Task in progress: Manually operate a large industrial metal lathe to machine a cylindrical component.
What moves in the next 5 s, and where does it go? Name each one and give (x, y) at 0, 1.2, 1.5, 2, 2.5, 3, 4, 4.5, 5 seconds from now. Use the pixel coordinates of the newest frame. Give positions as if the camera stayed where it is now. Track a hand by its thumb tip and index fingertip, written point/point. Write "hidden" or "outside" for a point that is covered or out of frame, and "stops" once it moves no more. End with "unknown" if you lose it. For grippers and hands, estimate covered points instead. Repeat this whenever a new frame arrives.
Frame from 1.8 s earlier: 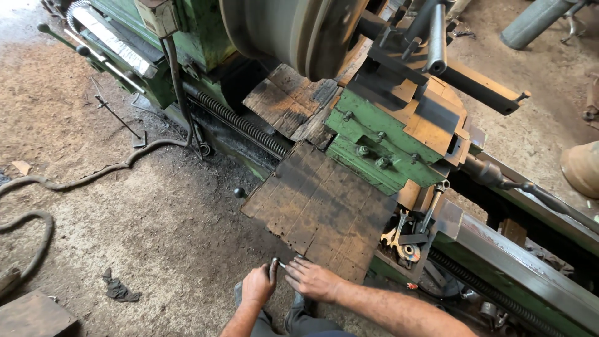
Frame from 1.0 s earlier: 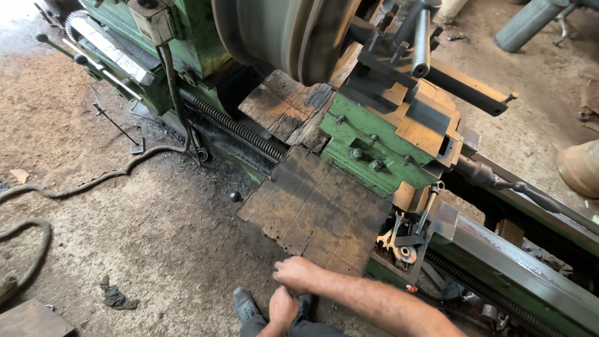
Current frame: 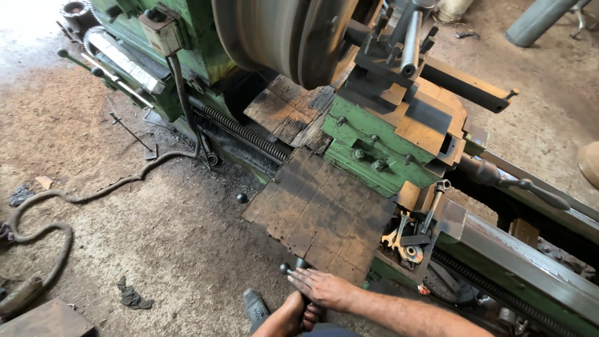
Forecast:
ball-ended steel cross-feed crank: (298, 279) (279, 276) (282, 273) (287, 272) (289, 274) (292, 280) (298, 285) stops
left hand: (312, 286)/(310, 303) (276, 272)/(272, 286) (278, 272)/(270, 281) (276, 268)/(264, 281) (276, 270)/(268, 282) (283, 278)/(280, 284) (309, 295)/(307, 297) (311, 288)/(318, 305) (312, 297)/(310, 309)
right hand: (309, 295)/(291, 277) (286, 283)/(283, 273) (297, 288)/(276, 256) (308, 298)/(293, 278) (305, 297)/(291, 280) (297, 292)/(295, 284) (291, 287)/(275, 273) (308, 298)/(291, 283) (309, 304)/(292, 281)

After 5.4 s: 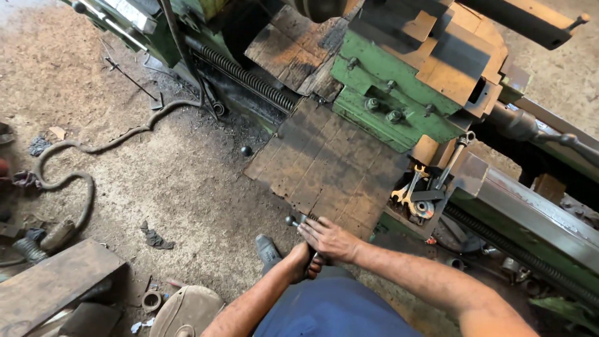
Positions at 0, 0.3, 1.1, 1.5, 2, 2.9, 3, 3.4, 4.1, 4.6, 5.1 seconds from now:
ball-ended steel cross-feed crank: (305, 233) (306, 218) (302, 225) (301, 230) (297, 225) (293, 220) (294, 222) (297, 218) stops
stained cardboard sheet with blue printed side: (326, 169) (326, 169) (326, 169) (326, 169) (326, 169) (326, 169) (326, 169) (326, 169) (326, 168) (331, 164) (277, 91)
left hand: (316, 240)/(318, 253) (308, 219)/(315, 236) (310, 247)/(297, 216) (301, 244)/(301, 232) (298, 244)/(297, 234) (297, 238)/(301, 229) (296, 237)/(300, 228) (296, 238)/(289, 236) (289, 226)/(289, 218) (300, 229)/(300, 218) (299, 224)/(296, 218)
right hand: (316, 247)/(300, 227) (313, 224)/(300, 209) (309, 231)/(298, 218) (303, 229)/(298, 222) (308, 229)/(304, 226) (303, 228)/(302, 222) (305, 229)/(299, 219) (372, 223)/(371, 199) (376, 218)/(393, 195) (388, 201)/(405, 169) (314, 59)/(309, 49)

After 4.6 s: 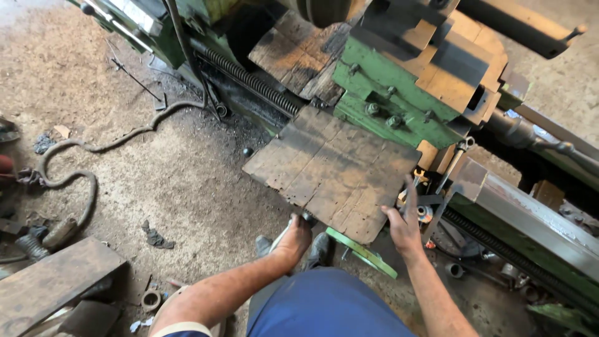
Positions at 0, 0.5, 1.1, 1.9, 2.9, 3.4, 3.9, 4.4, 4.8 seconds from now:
ball-ended steel cross-feed crank: (301, 229) (302, 228) (313, 232) (313, 240) (310, 249) (306, 247) (307, 247) (308, 247) (308, 237)
stained cardboard sheet with blue printed side: (332, 174) (283, 103) (272, 36) (281, 37) (298, 15) (295, 12) (292, 9) (290, 7) (297, 6)
left hand: (301, 239)/(301, 228) (300, 234)/(297, 228) (308, 231)/(305, 231) (306, 237)/(304, 233) (309, 259)/(299, 246) (304, 257)/(293, 245) (307, 259)/(295, 245) (310, 258)/(302, 238) (329, 247)/(298, 221)
right hand: (387, 211)/(403, 180) (318, 75)/(313, 66) (276, 13)/(303, 3) (275, 20)/(277, 23) outside unknown

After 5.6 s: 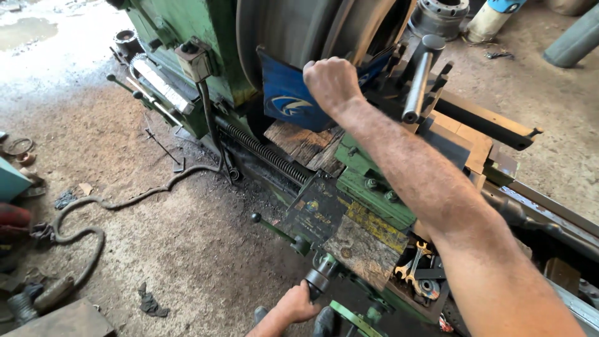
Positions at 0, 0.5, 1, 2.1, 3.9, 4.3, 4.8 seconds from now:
stained cardboard sheet with blue printed side: (311, 90) (313, 89) (314, 88) (299, 116) (305, 92) (300, 94) (301, 95)
left hand: (316, 305)/(302, 290) (317, 304)/(305, 291) (317, 306)/(308, 291) (314, 296)/(309, 294) (323, 316)/(325, 325) (316, 303)/(328, 320) (315, 301)/(330, 317)
right hand: (320, 74)/(320, 76) (330, 71)/(329, 73) (334, 73)/(333, 77) (316, 116)/(320, 113) (335, 79)/(334, 83) (335, 80)/(334, 82) (340, 77)/(340, 86)

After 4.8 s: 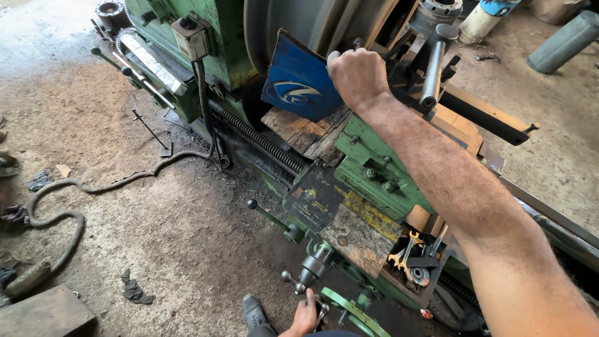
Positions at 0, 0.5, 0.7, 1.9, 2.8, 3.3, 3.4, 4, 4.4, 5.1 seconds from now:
ball-ended steel cross-feed crank: (300, 287) (301, 288) (301, 289) (300, 290) (298, 289) (292, 288) (286, 289) (288, 295) (281, 293) (284, 284)
stained cardboard sheet with blue printed side: (311, 80) (311, 78) (311, 78) (329, 169) (355, 168) (335, 232) (332, 233) (334, 226) stops
steel compound-slide crank with long grip: (550, 223) (550, 223) (550, 223) (550, 223) (550, 223) (550, 223) (550, 223) (527, 216) stops
left hand: (310, 288)/(323, 303) (308, 287)/(325, 307) (308, 286)/(325, 306) (322, 310)/(328, 296) (325, 299)/(316, 307) (309, 304)/(305, 304) (283, 290)/(281, 280) (293, 291)/(296, 308) (295, 301)/(293, 301) (281, 283)/(275, 267)
right hand: (351, 63)/(350, 72) (351, 63)/(350, 69) (349, 66)/(348, 68) (365, 184)/(368, 184) (397, 208)/(406, 210) (395, 287)/(389, 261) (393, 289)/(387, 264) (491, 206)/(511, 194) (502, 225)/(501, 228) (505, 222)/(511, 225)

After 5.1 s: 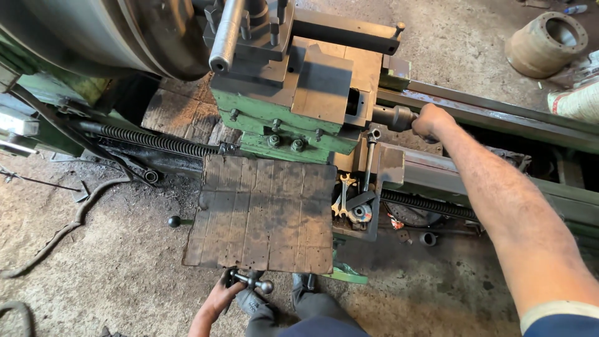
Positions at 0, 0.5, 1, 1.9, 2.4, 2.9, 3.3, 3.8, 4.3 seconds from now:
ball-ended steel cross-feed crank: (249, 281) (250, 282) (247, 283) (253, 279) (255, 277) (259, 275) (265, 274) (259, 270) (248, 272)
left hand: (243, 284)/(234, 269) (249, 284)/(235, 269) (251, 285)/(234, 268) (273, 281)/(280, 297) (284, 281)/(287, 289) (282, 283)/(284, 277) (277, 279)/(276, 277) (255, 270)/(253, 265) (245, 271)/(243, 269)
right hand: (415, 132)/(421, 132) (417, 129)/(424, 127) (414, 130)/(423, 125) (276, 284)/(276, 280) (274, 285)/(271, 276) (242, 285)/(249, 275) (243, 275)/(256, 274) (265, 283)/(262, 281) (271, 287)/(252, 272)

